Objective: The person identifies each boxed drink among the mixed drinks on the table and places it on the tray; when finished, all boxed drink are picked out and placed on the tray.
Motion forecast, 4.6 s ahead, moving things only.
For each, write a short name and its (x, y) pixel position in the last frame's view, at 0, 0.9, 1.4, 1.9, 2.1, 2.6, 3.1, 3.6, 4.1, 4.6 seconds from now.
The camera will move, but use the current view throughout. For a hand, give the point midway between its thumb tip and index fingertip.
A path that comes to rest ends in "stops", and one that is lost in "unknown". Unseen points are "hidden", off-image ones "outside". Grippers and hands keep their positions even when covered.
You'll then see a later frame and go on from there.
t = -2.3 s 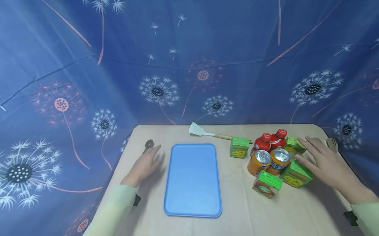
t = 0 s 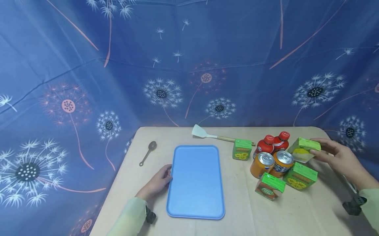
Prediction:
light green and yellow drink carton: (304, 150) (310, 149) (310, 146) (306, 146) (301, 146) (286, 146) (268, 143) (252, 142) (236, 141) (219, 142)
right hand: (316, 146) (325, 143) (326, 141) (323, 140) (317, 141) (301, 140) (281, 136) (262, 135) (245, 134) (226, 136)

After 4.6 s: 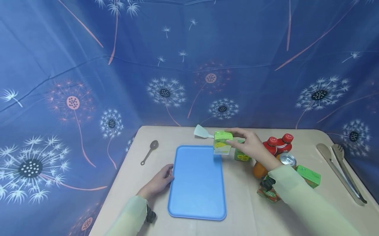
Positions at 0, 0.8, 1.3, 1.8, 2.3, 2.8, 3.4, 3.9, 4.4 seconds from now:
light green and yellow drink carton: (223, 143) (202, 148) (190, 150) (186, 149) stops
right hand: (230, 136) (207, 142) (195, 144) (190, 144) (193, 142) (205, 145) (231, 148) (260, 152) (285, 157)

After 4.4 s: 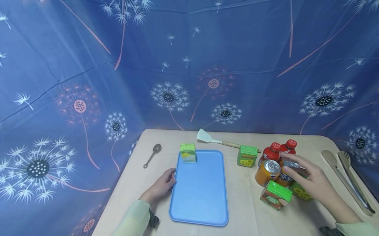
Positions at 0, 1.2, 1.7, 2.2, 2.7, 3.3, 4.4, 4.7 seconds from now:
green drink carton with yellow flowers: (303, 190) (303, 190) (308, 187) (309, 186) (312, 188) (317, 183) (316, 173) (307, 170)
right hand: (289, 162) (321, 183) (319, 183) (321, 183) (325, 182) (330, 176) (331, 166) (324, 163)

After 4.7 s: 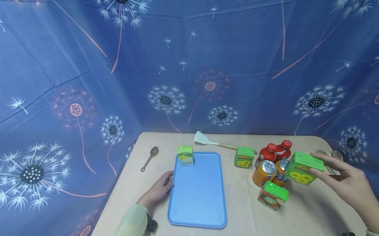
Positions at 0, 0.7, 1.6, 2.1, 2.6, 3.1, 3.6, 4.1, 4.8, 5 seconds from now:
green drink carton with yellow flowers: (304, 168) (282, 164) (258, 160) (246, 161) (232, 166) (218, 171) (203, 175) (194, 176) (187, 177) (187, 177)
right hand: (318, 162) (295, 157) (268, 154) (254, 157) (239, 163) (224, 167) (208, 171) (199, 172) (191, 172) (191, 173)

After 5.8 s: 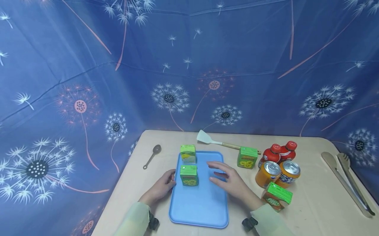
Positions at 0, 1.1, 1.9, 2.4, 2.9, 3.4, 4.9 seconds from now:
right hand: (212, 172) (264, 176) (292, 191) (289, 198) (288, 197) stops

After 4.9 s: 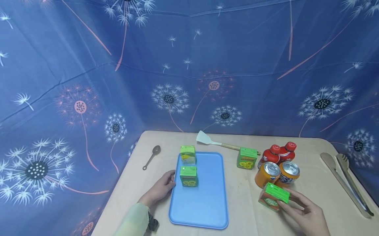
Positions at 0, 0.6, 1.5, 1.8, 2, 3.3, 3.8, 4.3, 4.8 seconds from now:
brown drink carton with green top: (274, 197) (264, 193) (245, 182) (239, 178) (237, 176) (220, 161) (216, 158) (215, 157) (213, 155)
right hand: (285, 196) (276, 191) (257, 179) (251, 176) (248, 172) (230, 156) (225, 153) (223, 151) (222, 149)

